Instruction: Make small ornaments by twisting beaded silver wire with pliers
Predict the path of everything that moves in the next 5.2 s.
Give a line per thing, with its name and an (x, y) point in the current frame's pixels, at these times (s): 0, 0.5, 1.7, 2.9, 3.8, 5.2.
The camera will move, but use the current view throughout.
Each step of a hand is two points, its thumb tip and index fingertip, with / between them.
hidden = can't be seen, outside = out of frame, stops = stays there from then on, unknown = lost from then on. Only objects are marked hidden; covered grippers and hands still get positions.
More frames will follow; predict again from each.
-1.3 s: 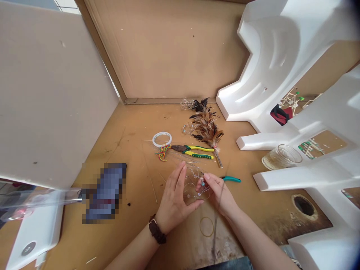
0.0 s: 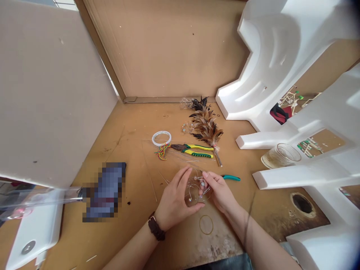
left hand: (199, 202)/(192, 169) (198, 200)/(195, 172) (200, 205)/(191, 170) (193, 189)/(201, 184) (187, 187)/(191, 179) (194, 190)/(197, 183)
right hand: (204, 173)/(205, 186) (202, 174)/(205, 188) (188, 205)/(192, 171) (202, 195)/(201, 173) (198, 192)/(188, 179) (200, 192)/(189, 176)

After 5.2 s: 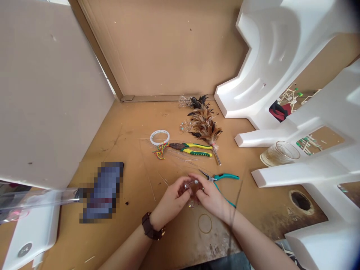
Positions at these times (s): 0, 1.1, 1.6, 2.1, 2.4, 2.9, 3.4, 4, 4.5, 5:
beaded silver wire ornament: (192, 191) (192, 184) (192, 183) (190, 182) (189, 181) (188, 182) (189, 186) (193, 186) stops
left hand: (192, 189)/(195, 182) (184, 178)/(188, 174) (184, 178)/(186, 173) (182, 176)/(185, 173) (182, 175)/(185, 173) (185, 176)/(184, 176) (177, 174)/(180, 171) (180, 199)/(195, 191) (189, 194)/(196, 197) (195, 201)/(202, 201)
right hand: (199, 192)/(188, 175) (201, 178)/(196, 170) (202, 174)/(196, 170) (199, 177)/(195, 169) (199, 176)/(195, 169) (195, 180)/(192, 173) (195, 183)/(197, 176) (211, 181)/(199, 174) (203, 193)/(201, 195) (199, 197)/(199, 197)

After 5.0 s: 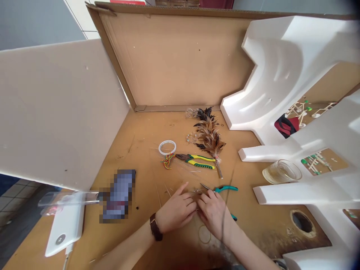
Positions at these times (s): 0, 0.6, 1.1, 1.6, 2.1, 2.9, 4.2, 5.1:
teal-handled needle-nose pliers: (220, 192) (220, 192) (220, 192) (220, 192) (220, 192) (220, 192) (219, 197) (258, 182)
short piece of silver wire: (195, 172) hidden hidden hidden (201, 167) (209, 168) (205, 174) (207, 171)
left hand: (195, 213)/(202, 215) (177, 165)/(178, 166) (184, 168)/(187, 169) (194, 173)/(195, 176) (202, 169)/(198, 170) (208, 168)/(205, 169) (205, 171)/(203, 172) (204, 170)/(202, 172)
right hand: (200, 209)/(200, 210) (195, 171)/(195, 173) (197, 176)/(197, 175) (200, 175)/(199, 176) (204, 173)/(205, 171) (209, 174)/(211, 173) (227, 213)/(220, 188) (258, 193)/(254, 172)

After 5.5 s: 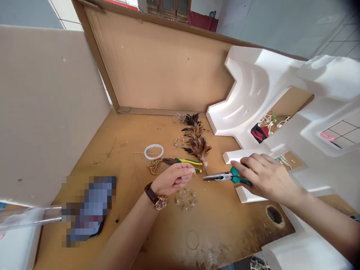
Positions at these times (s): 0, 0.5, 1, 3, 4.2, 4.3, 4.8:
teal-handled needle-nose pliers: (232, 176) (226, 174) (228, 176) (238, 176) (222, 181) stops
right hand: (239, 175)/(232, 165) (239, 168)/(228, 162) (239, 170)/(229, 165) (254, 181)/(239, 171) (238, 174)/(222, 169) stops

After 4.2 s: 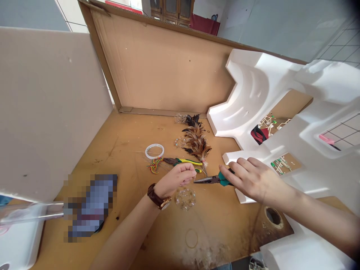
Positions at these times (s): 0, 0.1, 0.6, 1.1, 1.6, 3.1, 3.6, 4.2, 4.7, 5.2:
beaded silver wire ornament: (185, 198) (185, 198) (185, 198) (185, 198) (185, 198) (185, 198) (185, 198) (185, 198) (185, 201) (179, 203)
teal-handled needle-nose pliers: (222, 178) (222, 178) (221, 178) (222, 178) (220, 178) (217, 198) (220, 200) stops
short piece of silver wire: (195, 179) (195, 179) (194, 179) (194, 179) (194, 178) hidden (199, 178) (188, 185) (189, 181) (184, 186)
left hand: (198, 172)/(192, 176) (199, 173)/(192, 176) (199, 173)/(193, 177) (199, 173)/(193, 176) (199, 174)/(193, 176) (186, 170)/(185, 174) (194, 186)/(192, 190) (185, 189)/(185, 193) (182, 198)/(181, 196) (178, 194)/(182, 191)
right hand: (237, 173)/(222, 168) (237, 173)/(222, 168) (237, 173)/(222, 168) (237, 174)/(222, 168) (238, 174)/(221, 168) (218, 204)/(220, 198) (207, 180)/(202, 179) (192, 187)/(187, 188) (193, 180)/(190, 179) (189, 184)/(186, 186)

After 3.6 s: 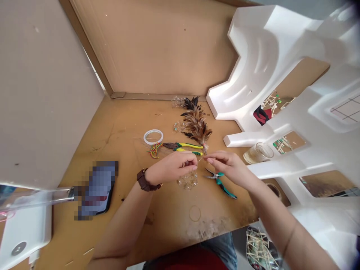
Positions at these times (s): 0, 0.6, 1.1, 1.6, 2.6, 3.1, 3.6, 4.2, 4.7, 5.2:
beaded silver wire ornament: (187, 178) (187, 178) (188, 182) (182, 185) (184, 186) (183, 183) (184, 179) (184, 181) (184, 181) (181, 188)
short piece of silver wire: (201, 159) (190, 167) (191, 164) (185, 169) (184, 179) (183, 178) (186, 169) (192, 164) (190, 163) (184, 178)
left hand: (196, 168)/(194, 171) (187, 170)/(187, 175) (184, 180)/(183, 178) (180, 177)/(184, 174) (179, 176)/(179, 175) (177, 175)/(180, 170) (177, 175)/(178, 171) (177, 174)/(179, 170) (177, 176)/(180, 170) (180, 179)/(183, 172)
right hand: (209, 161)/(203, 160) (194, 168)/(189, 170) (194, 162)/(191, 162) (191, 167)/(188, 169) (188, 177)/(186, 180) (188, 174)/(186, 177) (192, 168)/(190, 171) (197, 163)/(195, 165) (195, 164)/(193, 165) (190, 173)/(188, 177)

